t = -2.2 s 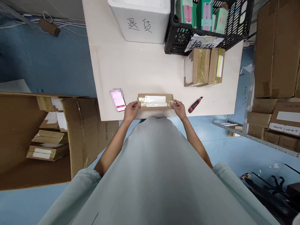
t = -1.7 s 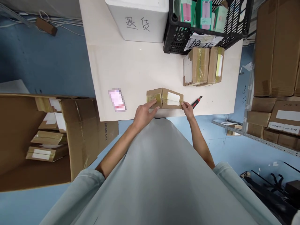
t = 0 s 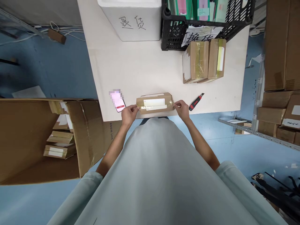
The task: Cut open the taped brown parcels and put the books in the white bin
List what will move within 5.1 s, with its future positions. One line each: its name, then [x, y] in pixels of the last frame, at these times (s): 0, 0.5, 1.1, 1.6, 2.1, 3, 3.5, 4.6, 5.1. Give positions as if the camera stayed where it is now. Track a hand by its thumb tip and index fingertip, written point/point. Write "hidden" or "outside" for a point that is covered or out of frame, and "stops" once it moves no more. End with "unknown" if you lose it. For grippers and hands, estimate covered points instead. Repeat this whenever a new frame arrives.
long narrow taped brown parcel: [155, 103] [156, 102] [158, 98] [158, 98] [158, 98] [149, 101] stops
red and black utility knife: [196, 102] [196, 102] [196, 102] [196, 102] [197, 100] [165, 104] [148, 106] [144, 106] [159, 106]
wide taped brown parcel: [196, 62] [196, 62] [196, 62] [184, 65] [184, 59] stops
taped brown parcel with yellow-white label: [217, 59] [217, 59] [213, 61] [203, 61] [205, 55] stops
left hand: [139, 108]/[138, 107] [138, 107]/[138, 106] [186, 78]/[182, 74] [178, 80]/[178, 80] [158, 83]/[157, 78] [140, 105]/[142, 98] stops
right hand: [173, 102]/[175, 105] [172, 101]/[174, 105] [212, 72]/[218, 70] [201, 76]/[205, 71] [196, 91]/[204, 90] [164, 106]/[166, 103] [155, 109]/[151, 105] [154, 109]/[150, 103] [167, 109]/[164, 104]

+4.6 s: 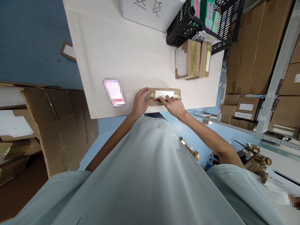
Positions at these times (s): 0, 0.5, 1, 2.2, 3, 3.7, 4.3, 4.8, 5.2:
long narrow taped brown parcel: [163, 96] [166, 95] [169, 93] [167, 92] [176, 93] [174, 93] [173, 94] [170, 94] [168, 90]
red and black utility knife: [160, 100] [176, 99] [193, 97] [176, 95] [194, 101] [190, 97] [191, 104] [188, 99] [188, 86]
left hand: [151, 99]/[152, 91] [151, 98]/[150, 91] [152, 97]/[149, 90] [155, 93]/[150, 85] [172, 100]/[172, 88] [177, 95]/[175, 88] [177, 97]/[175, 89] [151, 88]/[145, 85] [152, 90]/[146, 90]
right hand: [168, 103]/[160, 97] [179, 104]/[173, 99] [194, 102]/[185, 97] [178, 99]/[170, 93] [187, 105]/[185, 98] [184, 102]/[180, 95] [187, 108]/[181, 103] [181, 103]/[178, 102] [183, 90]/[181, 88]

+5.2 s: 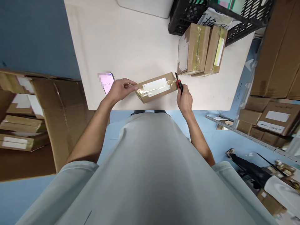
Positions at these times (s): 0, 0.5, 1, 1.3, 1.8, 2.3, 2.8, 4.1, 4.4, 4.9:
long narrow taped brown parcel: [156, 88] [155, 88] [154, 89] [155, 90] [156, 90] [159, 90] [161, 90] [171, 89] [173, 87] [170, 90]
red and black utility knife: [180, 84] [143, 100] [142, 101] [141, 101] [147, 106] [149, 107] [180, 102] [189, 86] [190, 89] [187, 90]
left hand: [141, 87]/[137, 86] [140, 89]/[139, 87] [141, 91]/[140, 87] [142, 91]/[141, 87] [141, 91]/[142, 89] [141, 93]/[142, 91] [153, 92]/[153, 82] [173, 102]/[180, 79] [177, 97]/[183, 78] [159, 103]/[156, 79]
right hand: [180, 89]/[179, 86] [147, 108]/[145, 96] [145, 111]/[144, 97] [145, 112]/[144, 98] [151, 117]/[150, 104] [154, 117]/[152, 105] [180, 107]/[181, 98] [191, 87]/[184, 86] [192, 90]/[185, 88] [186, 93]/[183, 90]

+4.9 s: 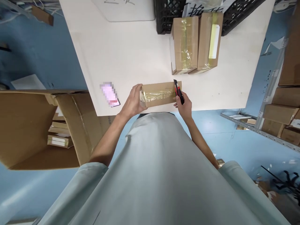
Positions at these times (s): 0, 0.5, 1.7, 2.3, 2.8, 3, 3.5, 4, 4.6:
long narrow taped brown parcel: [160, 94] [153, 95] [141, 91] [141, 91] [143, 90] stops
red and black utility knife: [179, 92] [167, 94] [160, 102] [159, 102] [158, 100] [157, 101] [155, 99] [157, 106] [159, 103]
left hand: [151, 107]/[144, 84] [146, 109]/[138, 86] [154, 107]/[150, 88] [153, 106]/[149, 87] [151, 107]/[149, 89] stops
right hand: [177, 95]/[177, 91] [163, 97]/[166, 91] [158, 106]/[160, 92] [156, 109]/[160, 94] [159, 108]/[160, 92] [158, 109]/[161, 92] [157, 112]/[154, 95] [159, 120]/[158, 103] [162, 115]/[160, 98]

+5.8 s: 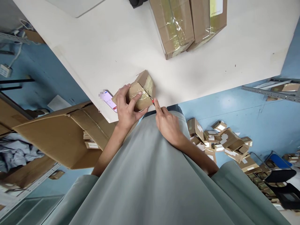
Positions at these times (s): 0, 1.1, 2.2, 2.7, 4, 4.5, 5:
long narrow taped brown parcel: [136, 92] [141, 91] [133, 93] [134, 93] [140, 90] [154, 83] [144, 84]
red and black utility knife: [153, 101] [169, 94] [129, 98] [128, 99] [172, 84] [182, 87] [165, 94]
left hand: [150, 109]/[141, 92] [136, 108]/[117, 88] [128, 105]/[120, 86] [128, 105]/[120, 86] [155, 101]/[142, 75] [158, 104]/[136, 69] [145, 109]/[124, 81]
right hand: [159, 115]/[153, 97] [171, 99]/[168, 91] [131, 100]/[133, 95] [130, 100]/[132, 96] [172, 85]/[167, 82] [180, 92]/[175, 86] [164, 100]/[162, 85]

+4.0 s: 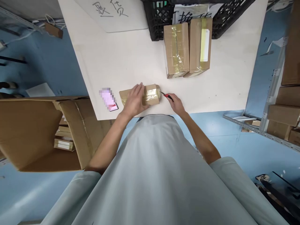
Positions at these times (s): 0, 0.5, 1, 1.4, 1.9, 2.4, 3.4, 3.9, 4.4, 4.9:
long narrow taped brown parcel: [141, 96] [155, 92] [147, 91] [147, 91] [146, 96] [146, 100] [149, 104] [148, 97] [148, 89] [148, 96]
red and black utility knife: [168, 97] [175, 100] [161, 102] [149, 106] [145, 111] [147, 116] [150, 121] [182, 101] [184, 94] [173, 98]
left hand: [151, 107]/[146, 84] [154, 109]/[144, 78] [142, 110]/[130, 84] [134, 87]/[135, 86] [136, 95]/[139, 93] [136, 98]/[139, 96] [138, 101]/[142, 99] [135, 100]/[135, 90] [152, 100]/[148, 82] [148, 107]/[148, 93]
right hand: [168, 97]/[164, 95] [173, 103]/[170, 98] [160, 106]/[160, 95] [147, 110]/[149, 98] [144, 115]/[147, 104] [152, 129]/[149, 112] [154, 132]/[152, 119] [180, 105]/[184, 99] [184, 100]/[187, 93] [173, 104]/[172, 93]

